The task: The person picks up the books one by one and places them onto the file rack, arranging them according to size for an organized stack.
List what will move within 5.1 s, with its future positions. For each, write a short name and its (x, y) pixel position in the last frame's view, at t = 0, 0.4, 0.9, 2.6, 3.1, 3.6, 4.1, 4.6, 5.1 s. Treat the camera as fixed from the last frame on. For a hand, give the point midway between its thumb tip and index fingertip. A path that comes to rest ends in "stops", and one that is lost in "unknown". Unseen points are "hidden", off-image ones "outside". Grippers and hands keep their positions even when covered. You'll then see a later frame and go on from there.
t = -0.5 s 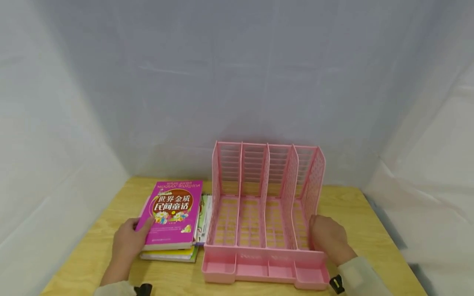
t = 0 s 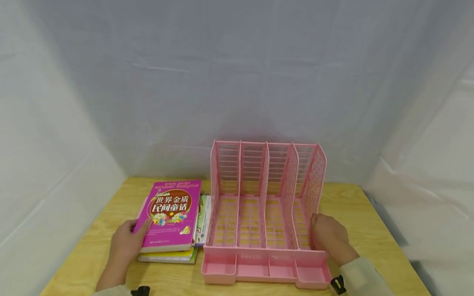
magenta folk tales book: (168, 215) (168, 214) (161, 221) (151, 181) (172, 182) (167, 184) stops
left hand: (141, 216) (141, 215) (138, 210) (145, 189) (172, 200) (171, 204) (171, 205) (171, 203) (172, 194)

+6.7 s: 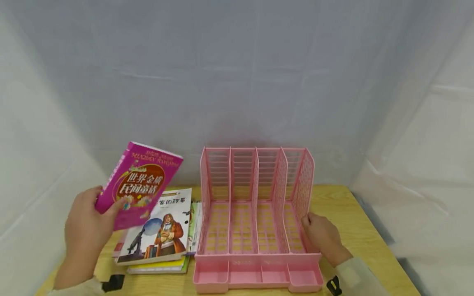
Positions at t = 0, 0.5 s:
magenta folk tales book: (139, 184) (150, 193)
left hand: (116, 198) (150, 207)

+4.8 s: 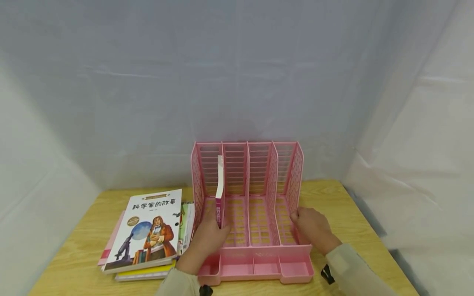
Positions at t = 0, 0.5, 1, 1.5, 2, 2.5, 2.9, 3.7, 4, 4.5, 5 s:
white scientist stories book: (147, 229) (147, 229) (147, 229) (147, 229) (147, 229) (147, 229) (147, 229) (145, 230) (145, 230) (139, 231) (114, 204)
left hand: (219, 207) (218, 208) (216, 207) (217, 206) (212, 201) (151, 195) (124, 215) (128, 230) (129, 229) (122, 229) (93, 204)

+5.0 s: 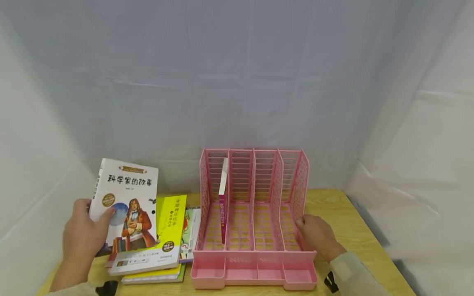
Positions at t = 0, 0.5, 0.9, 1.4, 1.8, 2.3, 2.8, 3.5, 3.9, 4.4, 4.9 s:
white scientist stories book: (125, 205) (159, 197) (150, 201) (149, 202) (145, 202) (145, 202) (138, 200) (187, 194) (201, 187) (214, 192) (222, 195)
left hand: (102, 205) (150, 209) (152, 213) (150, 214) (149, 216) (147, 220) (145, 208) (190, 199) (204, 197) (218, 208) (224, 210)

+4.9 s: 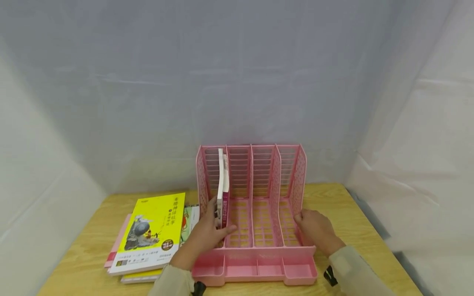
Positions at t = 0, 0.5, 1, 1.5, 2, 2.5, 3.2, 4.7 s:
left hand: (222, 207) (222, 211) (219, 207) (220, 211) (220, 210) (216, 204) (146, 200) (139, 212)

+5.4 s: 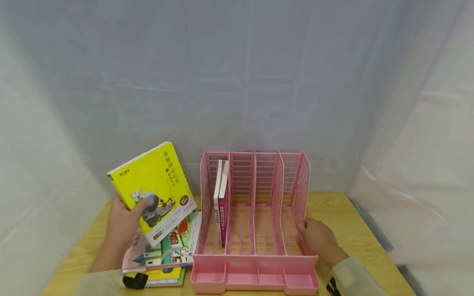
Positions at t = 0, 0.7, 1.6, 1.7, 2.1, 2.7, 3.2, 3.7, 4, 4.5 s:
yellow mythology book: (153, 192) (158, 200) (156, 200) (154, 201) (155, 201) (135, 205) (159, 196) (188, 191) (202, 190) (213, 194)
left hand: (141, 189) (156, 204) (154, 211) (153, 211) (154, 210) (135, 210) (160, 203) (189, 199) (203, 204) (217, 209)

